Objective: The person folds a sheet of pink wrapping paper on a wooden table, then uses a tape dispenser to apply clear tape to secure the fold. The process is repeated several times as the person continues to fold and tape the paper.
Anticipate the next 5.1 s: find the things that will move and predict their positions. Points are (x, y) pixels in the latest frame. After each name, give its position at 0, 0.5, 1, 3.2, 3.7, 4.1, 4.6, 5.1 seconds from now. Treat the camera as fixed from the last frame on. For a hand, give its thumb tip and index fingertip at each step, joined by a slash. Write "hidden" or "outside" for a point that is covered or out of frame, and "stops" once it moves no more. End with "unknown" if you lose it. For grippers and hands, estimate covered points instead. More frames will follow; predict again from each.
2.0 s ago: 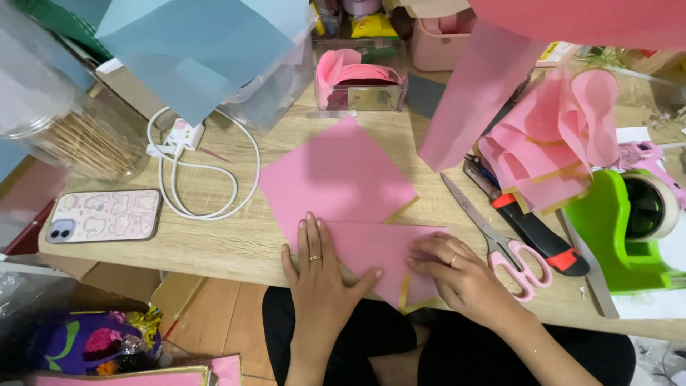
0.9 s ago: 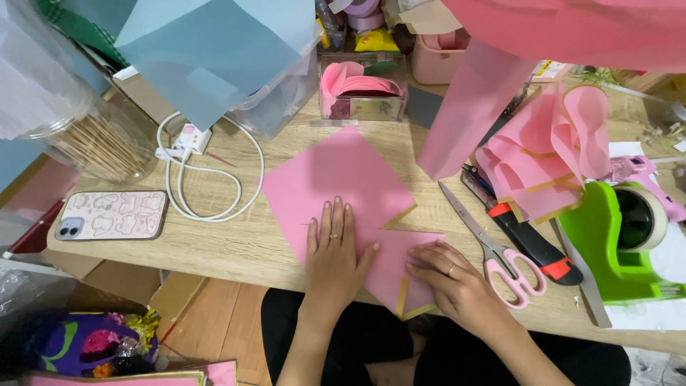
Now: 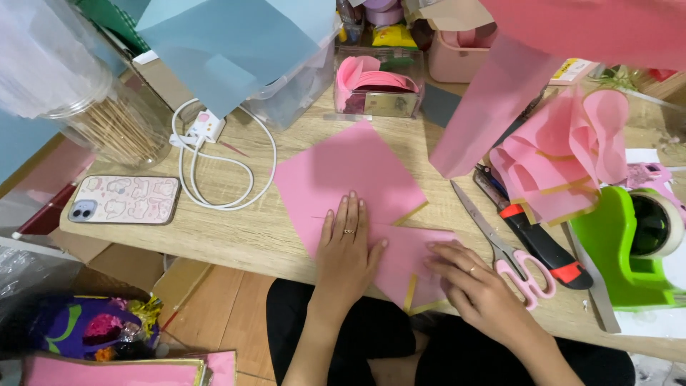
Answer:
pink gold-edged wrapping paper sheet: (399, 261) (417, 263) (417, 263) hidden hidden hidden (394, 262) (390, 263)
right hand: (452, 279)/(429, 265) outside/(685, 270) outside/(675, 285) unknown

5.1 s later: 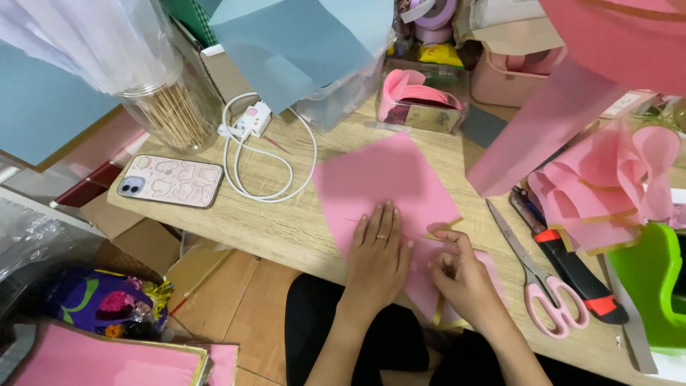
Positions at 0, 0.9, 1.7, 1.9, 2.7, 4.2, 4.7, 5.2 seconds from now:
pink gold-edged wrapping paper sheet: (427, 273) (427, 281) (434, 279) (431, 281) (679, 173) (644, 180) stops
left hand: (409, 242)/(396, 208) (414, 246)/(398, 212) (420, 248)/(399, 203) (405, 234)/(377, 189) (410, 250)/(395, 212) (412, 251)/(399, 220) (419, 253)/(403, 215) (298, 264)/(296, 243)
right hand: (433, 267)/(432, 238) (424, 273)/(424, 245) (458, 280)/(473, 249) (481, 289)/(489, 278) outside (425, 231)/(434, 204) (450, 210)/(455, 213) (454, 210)/(452, 197)

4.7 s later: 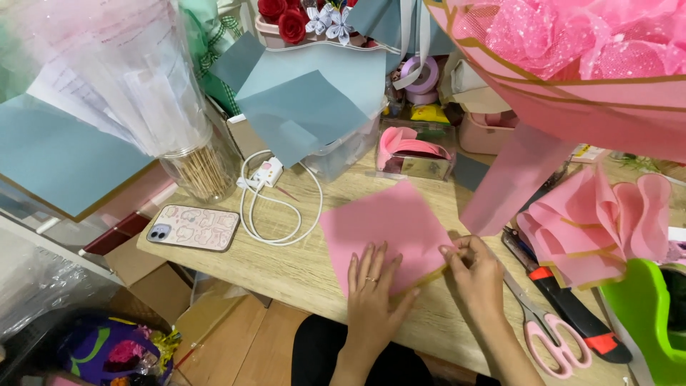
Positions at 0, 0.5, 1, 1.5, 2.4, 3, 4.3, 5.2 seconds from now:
pink gold-edged wrapping paper sheet: (386, 238) (378, 242) (375, 244) (425, 200) (437, 294) (428, 295) (432, 293) (438, 306)
left hand: (414, 288)/(399, 254) (303, 299)/(302, 280) (264, 327)/(260, 305) (310, 317)/(316, 294) (382, 322)/(380, 287) (396, 292)/(373, 258) (385, 270)/(361, 240) (403, 289)/(369, 242)
right hand: (442, 249)/(448, 251) (447, 249)/(444, 237) (424, 249)/(425, 236) (469, 277)/(418, 249) (421, 308)/(419, 301) (433, 315)/(436, 312) (440, 319)/(447, 321) (685, 352)/(685, 357)

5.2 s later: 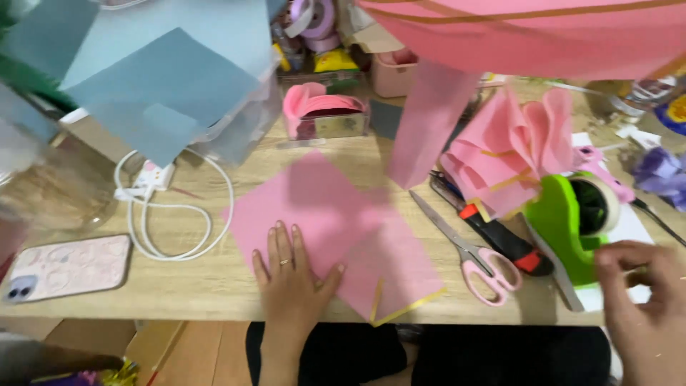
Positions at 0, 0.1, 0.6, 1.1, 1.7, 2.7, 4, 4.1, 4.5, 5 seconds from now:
pink gold-edged wrapping paper sheet: (381, 268) (382, 268) (379, 262) (380, 262) (375, 259) (356, 262) (351, 254) (351, 254) (351, 262) (349, 264)
left hand: (340, 263)/(292, 224) (340, 264)/(291, 224) (337, 268)/(291, 226) (336, 267)/(290, 225) (356, 273)/(288, 223) stops
right hand: (598, 257)/(597, 261) (658, 254)/(656, 251) (628, 253)/(625, 264) (627, 282)/(629, 284) (436, 285)/(429, 277) (342, 262)/(338, 221) (361, 236)/(353, 189) (362, 235)/(350, 190) (363, 233)/(360, 231) (370, 267)/(358, 259)

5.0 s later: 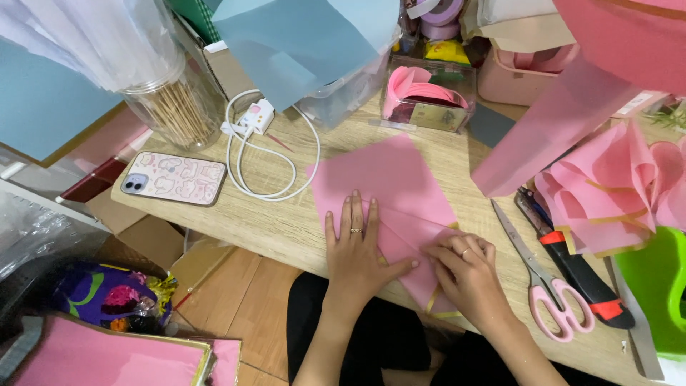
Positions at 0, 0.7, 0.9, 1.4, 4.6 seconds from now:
pink gold-edged wrapping paper sheet: (416, 252) (427, 259) (433, 257) (442, 264) (445, 264)
left hand: (417, 262)/(373, 197) (419, 263)/(362, 198) (419, 255)/(365, 197) (401, 219)/(385, 184) (407, 220)/(397, 186)
right hand: (435, 262)/(426, 251) (469, 293)/(445, 277) (474, 299)/(449, 281) (474, 300)/(452, 282) (639, 363)/(626, 340)

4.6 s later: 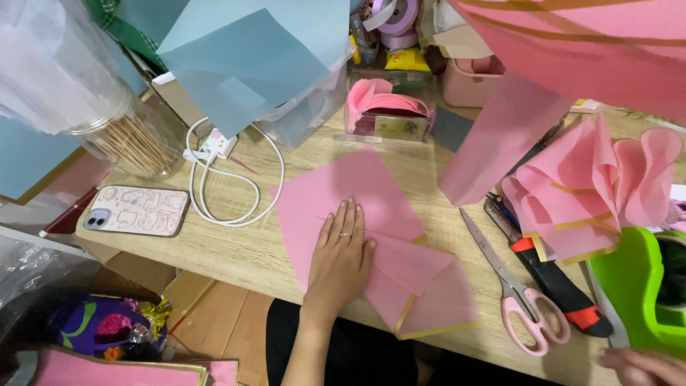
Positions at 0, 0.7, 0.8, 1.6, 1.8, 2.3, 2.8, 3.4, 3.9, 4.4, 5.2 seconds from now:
pink gold-edged wrapping paper sheet: (413, 284) (399, 282) (398, 283) (399, 279) (397, 281) (391, 276) (435, 297) outside (616, 225) stops
pink gold-edged wrapping paper sheet: (345, 198) (345, 198) (345, 198) (345, 198) (345, 198) (345, 198) (345, 198) (345, 198) (348, 212) (338, 211) (389, 270)
left hand: (371, 240)/(359, 206) (369, 241)/(358, 210) (368, 242)/(356, 211) (365, 242)/(357, 210) (364, 241)/(358, 210) (367, 242)/(358, 209) (336, 237)/(331, 202) (389, 264)/(368, 222) (377, 256)/(376, 231) (353, 241)/(364, 212) (327, 294)/(376, 266)
right hand: (626, 376)/(612, 351) (385, 278)/(385, 232) (384, 273)/(387, 237) (389, 276)/(388, 251) (387, 275)/(386, 250) (394, 282)/(417, 244) (474, 304)/(477, 273) outside (598, 278)/(616, 254) (425, 302)/(416, 288) (469, 286)/(450, 276)

